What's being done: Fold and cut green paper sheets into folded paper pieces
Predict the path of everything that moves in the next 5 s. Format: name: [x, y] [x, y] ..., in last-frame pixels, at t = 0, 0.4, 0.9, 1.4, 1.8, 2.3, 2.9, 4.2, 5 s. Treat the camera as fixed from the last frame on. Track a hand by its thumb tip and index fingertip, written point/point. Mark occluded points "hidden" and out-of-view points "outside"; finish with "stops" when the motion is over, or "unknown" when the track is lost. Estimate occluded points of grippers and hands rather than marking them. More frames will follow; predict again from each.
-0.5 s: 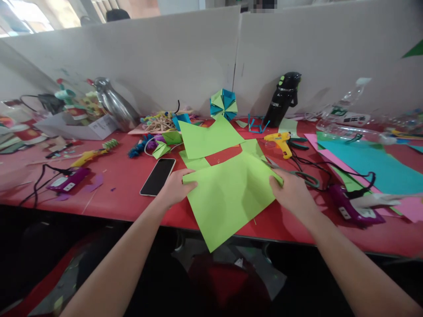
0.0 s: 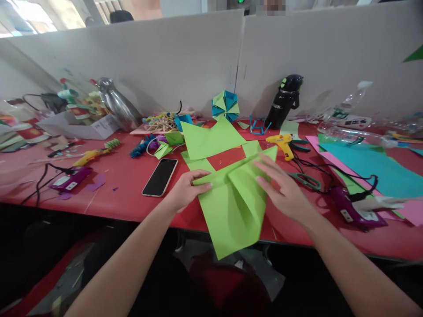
large green paper sheet: [234, 203] [244, 198] [253, 231] [247, 221] [245, 217] [245, 224] [238, 222] [236, 218] [234, 222]
left hand: [216, 185]/[213, 176] [217, 186]/[213, 174] [233, 193]/[232, 192] [237, 204]/[225, 205] [236, 204]/[226, 203] [234, 207]/[214, 209] [225, 209]/[211, 212] [221, 215]/[210, 216] [222, 211]/[214, 211]

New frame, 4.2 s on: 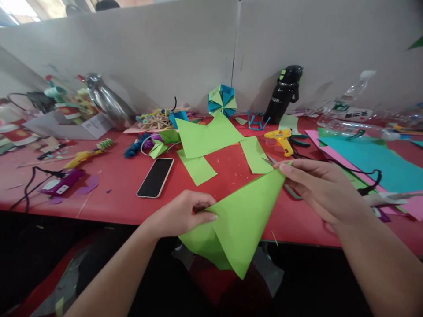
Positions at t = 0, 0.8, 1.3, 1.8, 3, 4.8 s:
right hand: [280, 168]/[277, 165] [281, 165]/[280, 165] [282, 163]/[281, 161] [283, 164]/[281, 163] [288, 164]/[291, 161] [282, 162]/[282, 159]

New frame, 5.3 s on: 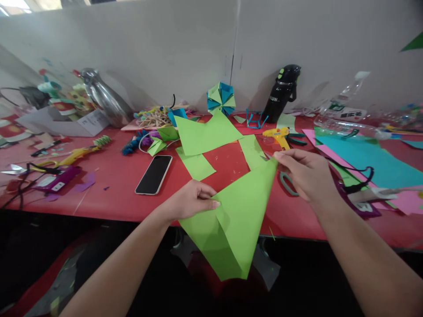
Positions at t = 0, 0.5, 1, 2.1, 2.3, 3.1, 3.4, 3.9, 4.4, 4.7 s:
large green paper sheet: [233, 220] [235, 210] [233, 190] [217, 171] [217, 171] [213, 166] [228, 182] [237, 190] [244, 201] [246, 217]
left hand: [223, 206]/[214, 210] [222, 197]/[213, 201] [216, 183]/[212, 185] [200, 164]/[194, 162] [199, 164]/[192, 162] [200, 164]/[195, 162] [214, 173]/[208, 171] [218, 177]/[213, 177] [228, 188]/[224, 189] [231, 198]/[227, 198]
right hand: [275, 153]/[277, 155] [255, 173]/[255, 172] [247, 181]/[250, 178] [252, 183]/[258, 192] [252, 181]/[265, 193] [258, 180]/[254, 175] [249, 181]/[254, 185] [260, 195]/[262, 194] [254, 172]/[255, 166] [257, 170]/[254, 161]

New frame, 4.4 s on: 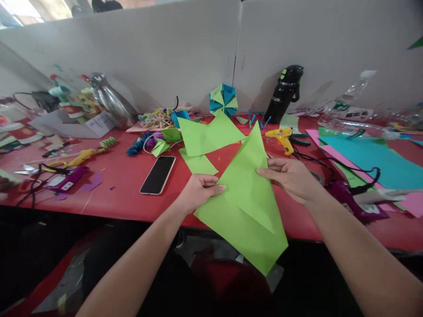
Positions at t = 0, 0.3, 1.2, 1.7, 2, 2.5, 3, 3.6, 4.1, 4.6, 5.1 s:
large green paper sheet: [246, 201] [248, 216] [249, 226] [249, 224] [247, 215] [240, 196] [224, 174] [219, 160] [232, 167] [240, 198] [231, 208]
left hand: [230, 188]/[226, 189] [233, 198]/[229, 198] [234, 205]/[226, 210] [236, 205]/[229, 210] [232, 198]/[229, 200] [223, 183]/[216, 186] [208, 169]/[203, 166] [201, 163]/[198, 161] [206, 170]/[202, 173] [238, 192]/[244, 188] [244, 178]/[245, 183]
right hand: [256, 172]/[257, 166] [258, 171]/[256, 161] [270, 153]/[273, 156] [275, 148]/[280, 153] [267, 157]/[263, 156] [254, 179]/[256, 185] [257, 184]/[254, 178] [261, 173]/[262, 179] [271, 159]/[272, 165] [264, 176]/[262, 180] [261, 180]/[257, 184]

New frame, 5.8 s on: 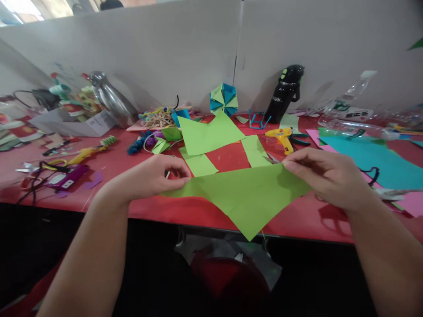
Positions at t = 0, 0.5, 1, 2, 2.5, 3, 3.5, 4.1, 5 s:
large green paper sheet: [243, 194] [247, 186] [239, 165] [233, 194] [238, 220] [237, 195] [233, 182] [230, 190] [229, 189]
left hand: [188, 181]/[188, 183] [165, 167]/[165, 166] [202, 151]/[210, 159] [217, 179]/[215, 170] [223, 192]/[221, 190] [222, 180]/[216, 180] [208, 172]/[203, 168] [225, 236]/[237, 204] [217, 204]/[217, 209]
right hand: [287, 165]/[286, 167] [295, 160]/[295, 162] [273, 162]/[276, 164] [250, 180]/[250, 184] [252, 169]/[252, 179] unknown

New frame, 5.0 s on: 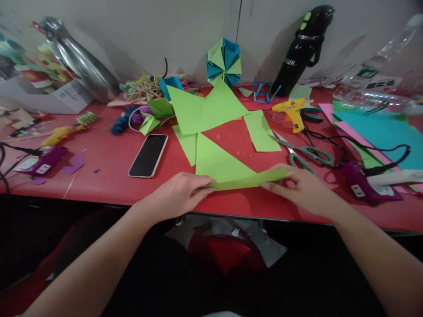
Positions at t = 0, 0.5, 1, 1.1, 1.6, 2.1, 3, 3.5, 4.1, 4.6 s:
large green paper sheet: [228, 173] [228, 192] [250, 205] [249, 204] [263, 215] [263, 215] [256, 207] [246, 190] [246, 195] [244, 185]
left hand: [214, 190]/[214, 195] [231, 176]/[227, 168] [249, 181]/[247, 175] [247, 182]/[244, 178] [255, 191]/[240, 197] [249, 190]/[238, 198] [246, 175]/[235, 184] [223, 150]/[220, 153] [242, 193]/[229, 193] [240, 187]/[237, 176]
right hand: [264, 184]/[261, 184] [261, 168]/[258, 150] [249, 158]/[251, 135] [251, 156]/[250, 139] [252, 162]/[251, 167] [247, 166]/[247, 168] [250, 172]/[251, 180] [252, 183]/[259, 187] [251, 184]/[245, 161] [261, 187]/[291, 191]

